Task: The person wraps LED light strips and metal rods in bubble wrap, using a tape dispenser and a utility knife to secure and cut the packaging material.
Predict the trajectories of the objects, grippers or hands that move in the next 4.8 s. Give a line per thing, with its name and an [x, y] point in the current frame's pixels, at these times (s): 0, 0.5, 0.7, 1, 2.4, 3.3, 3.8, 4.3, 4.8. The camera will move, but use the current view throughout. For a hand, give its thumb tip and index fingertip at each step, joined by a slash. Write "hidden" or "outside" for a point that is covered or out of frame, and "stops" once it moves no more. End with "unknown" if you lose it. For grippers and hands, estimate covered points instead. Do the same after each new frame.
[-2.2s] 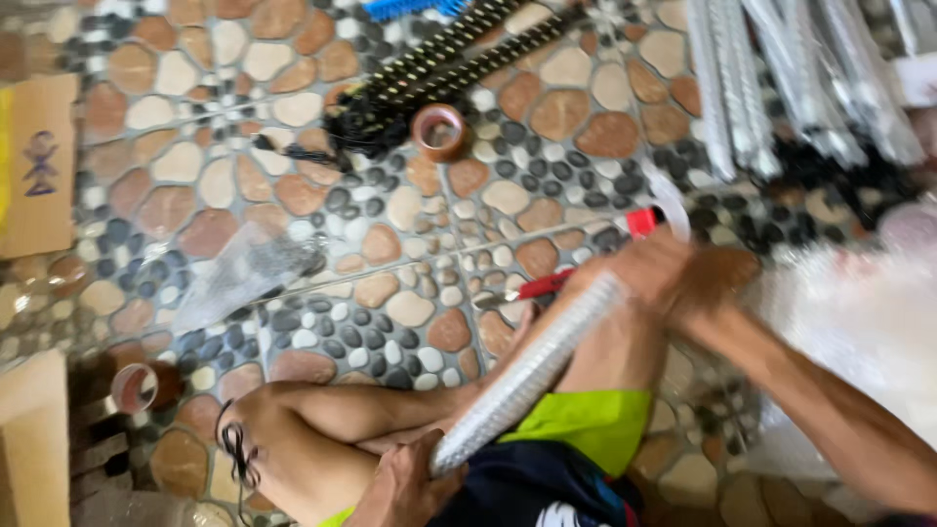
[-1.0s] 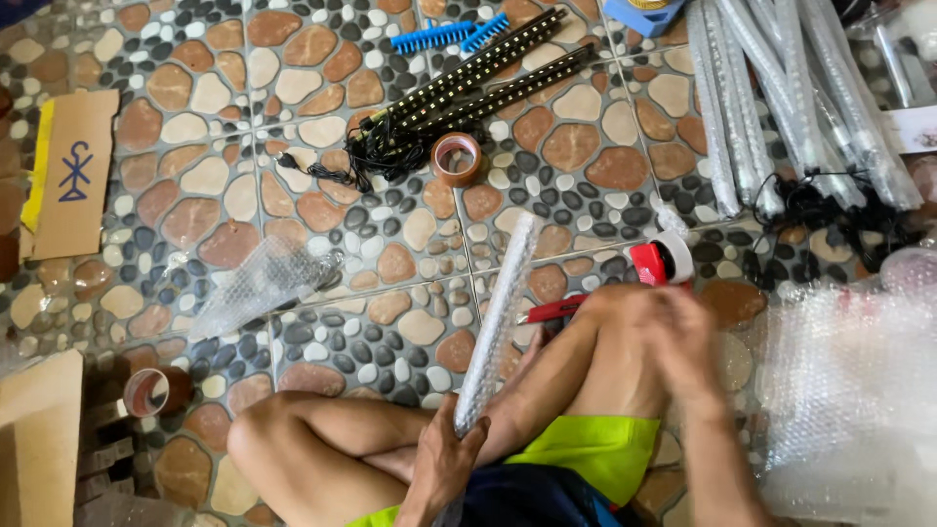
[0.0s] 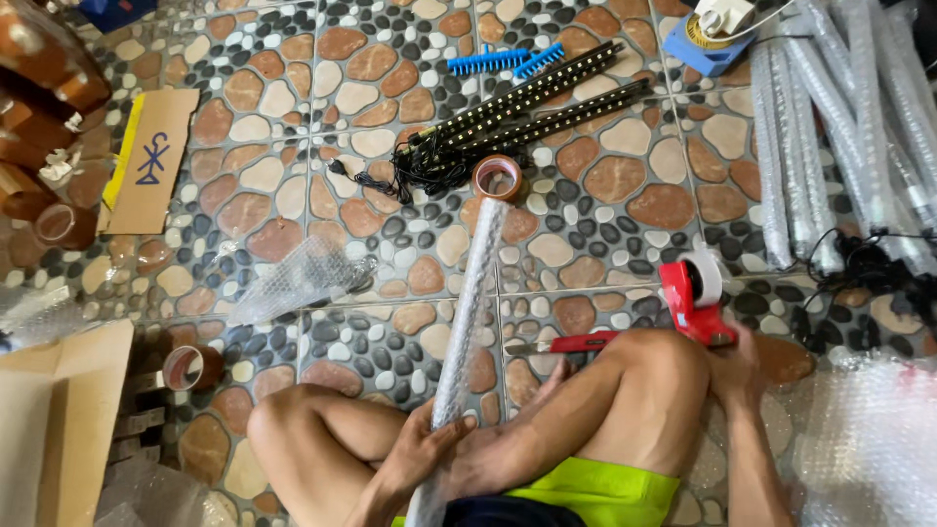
bubble-wrapped LED tube: [461, 356] [465, 345] [461, 348] [466, 344] [447, 281] [520, 299] hidden hidden hidden
left hand: [476, 424]/[470, 427] [487, 405]/[471, 418] [483, 403]/[470, 424] [488, 400]/[471, 416] [482, 291]/[474, 307] [558, 327]/[532, 366] [481, 375]/[487, 360] [252, 367]/[238, 364] [293, 309]/[274, 301]
right hand: [695, 349]/[729, 328] [722, 308]/[718, 308] [717, 329]/[726, 338] [617, 340]/[628, 341] [693, 314]/[704, 320] [546, 498]/[553, 460] unknown

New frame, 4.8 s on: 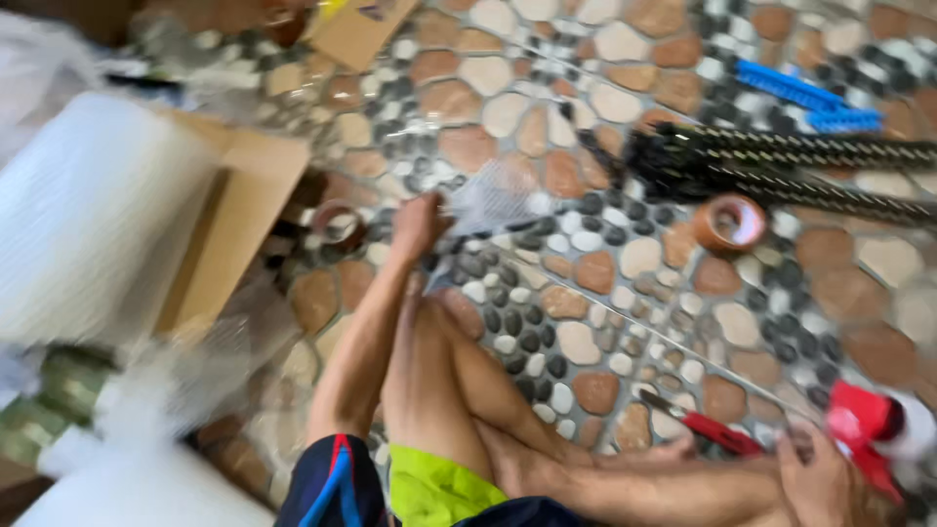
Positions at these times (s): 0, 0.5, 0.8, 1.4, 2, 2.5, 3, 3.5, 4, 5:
black LED tube with power cord: hidden hidden hidden hidden hidden hidden [809, 192] outside outside outside
long bubble wrap strip: [198, 359] [209, 356] [225, 357] [536, 349] [715, 352] [646, 324] [639, 330] stops
triangular bubble wrap scrap: [490, 202] [401, 230] stops
red utility knife: [706, 426] [746, 336] [804, 312] stops
left hand: [460, 225]/[446, 206] [182, 374]/[111, 362] [211, 379]/[210, 371] [487, 274]/[490, 265] [507, 329]/[565, 371] [537, 339]/[552, 314] [523, 298]/[527, 285] [523, 293]/[522, 282] [771, 196]/[678, 123] [605, 106]/[600, 116]
right hand: [782, 440]/[790, 429] [715, 363]/[716, 360] [678, 366]/[687, 359] [646, 384]/[655, 378] [895, 459]/[869, 456] [797, 398]/[758, 378] [799, 207]/[808, 189] outside outside outside

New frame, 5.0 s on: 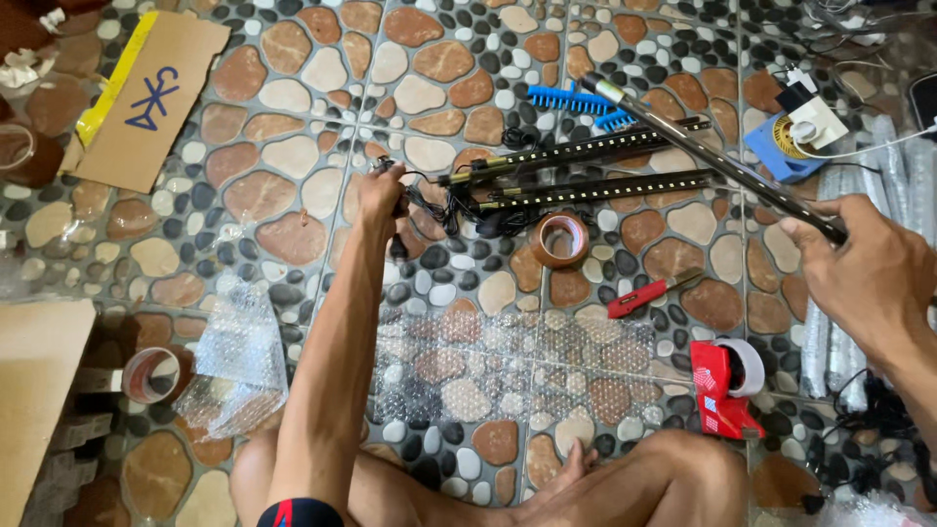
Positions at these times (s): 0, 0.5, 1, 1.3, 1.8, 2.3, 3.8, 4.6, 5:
black LED tube with power cord: [732, 168] [711, 298] [538, 404] [549, 392] [527, 391] [519, 390] [520, 396] [515, 385] [513, 359]
long bubble wrap strip: [512, 366] [512, 366] [512, 366] [512, 366] [512, 366] [512, 366] [518, 360] [515, 358] [516, 344]
left hand: [405, 169]/[403, 179] [446, 252]/[468, 241] [408, 505]/[377, 436] [298, 454]/[288, 444] [272, 403]/[266, 385] [501, 402]/[499, 389] [512, 415]/[501, 406] [516, 401]/[489, 388] [512, 351]/[489, 342]
right hand: [792, 228]/[818, 224] [876, 368]/[894, 333] [563, 426]/[566, 406] [573, 407]/[574, 390] [547, 406]/[551, 392] [541, 409]/[546, 394] [559, 407]/[561, 397] [588, 398]/[603, 383] [546, 408]/[558, 362]

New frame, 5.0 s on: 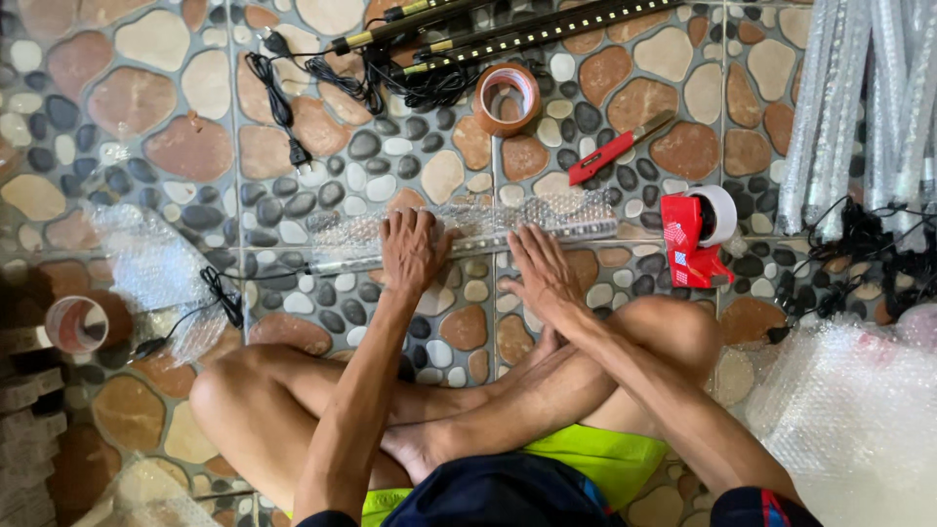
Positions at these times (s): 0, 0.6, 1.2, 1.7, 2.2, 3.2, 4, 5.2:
black LED tube with power cord: [461, 247] [428, 280] [517, 349] [512, 357] [545, 361] [500, 337] [466, 289] [453, 258]
long bubble wrap strip: [461, 231] [432, 277] [533, 357] [527, 368] [563, 373] [512, 346] [476, 298] [473, 276]
left hand: [458, 240]/[432, 234] [412, 306]/[408, 281] [528, 386]/[521, 388] [526, 390]/[521, 391] [545, 432]/[534, 431] [533, 360]/[523, 369] [503, 290]/[486, 315] [509, 363]/[515, 369]
right hand: [502, 292]/[510, 243] [533, 259]/[542, 237] [711, 275]/[709, 270] [698, 297]/[704, 306] [600, 301]/[599, 267] [719, 291]/[736, 298] [708, 267]/[712, 255] [474, 444]/[475, 463]

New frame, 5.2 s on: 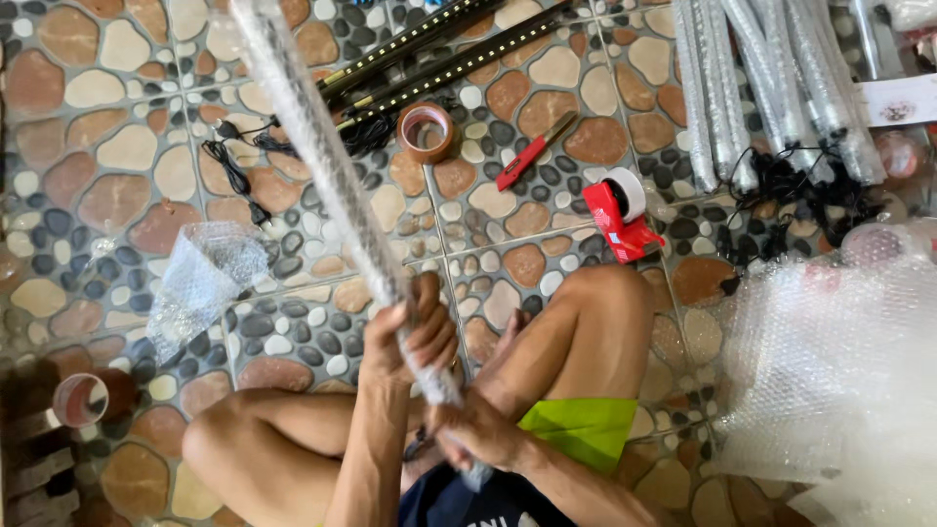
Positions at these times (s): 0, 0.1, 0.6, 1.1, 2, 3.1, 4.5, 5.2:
black LED tube with power cord: [369, 256] [386, 246] [717, 150] hidden hidden hidden hidden hidden
long bubble wrap strip: [369, 256] [386, 246] [717, 150] hidden hidden hidden hidden hidden
red utility knife: [531, 152] [531, 152] [531, 152] [531, 152] [531, 152] hidden [528, 151] [439, 210]
large bubble wrap sheet: [834, 373] [834, 373] [834, 373] [834, 373] outside [281, 132] [359, 204] [363, 217]
left hand: [407, 317]/[423, 328] [454, 282]/[451, 314] [497, 309]/[498, 293] [373, 357]/[369, 355] [419, 355]/[423, 347] [203, 357]/outside [270, 308]/[233, 271] [266, 328]/[243, 278]
right hand: [431, 423]/[442, 446] [448, 394]/[459, 380] [673, 262]/[677, 277] outside outside [434, 178]/[363, 131] [501, 136]/[542, 132] [439, 224]/[441, 222]

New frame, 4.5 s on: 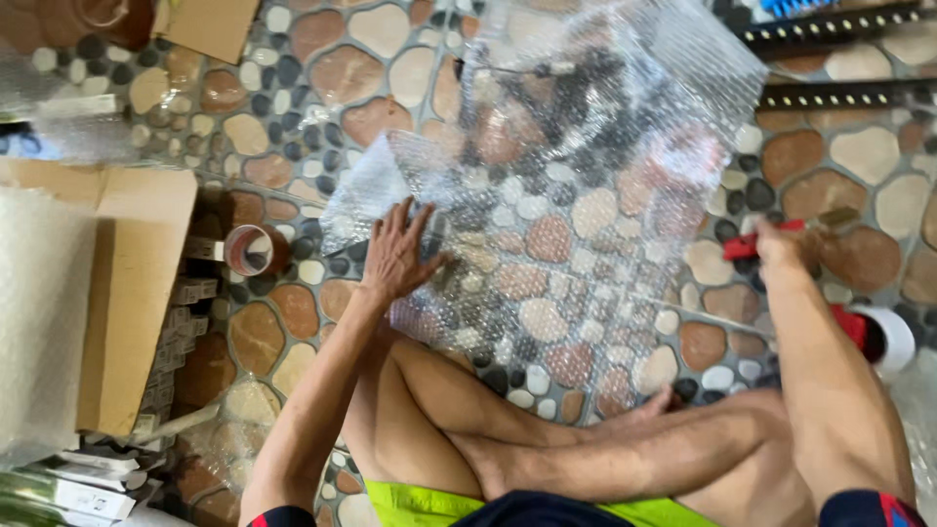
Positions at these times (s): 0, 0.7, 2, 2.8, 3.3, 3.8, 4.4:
red utility knife: [783, 234] [647, 245] [725, 324] [629, 231] [614, 284] [657, 301] [574, 279]
large bubble wrap sheet: [571, 198] [565, 211] [565, 211] [584, 152] [579, 182] [560, 211] [556, 216]
cut bubble wrap strip: hidden hidden hidden [512, 318] [367, 335] [158, 359] [158, 359]
left hand: [446, 260]/[432, 207] [431, 275]/[432, 216] [417, 276]/[434, 205] [494, 331]/[499, 301] unknown
right hand: [766, 205]/[813, 223] [642, 261]/[640, 256] [714, 341]/[718, 336] [613, 241]/[647, 206] [593, 306]/[633, 262] [639, 314]/[659, 279] [567, 302]/[566, 280]

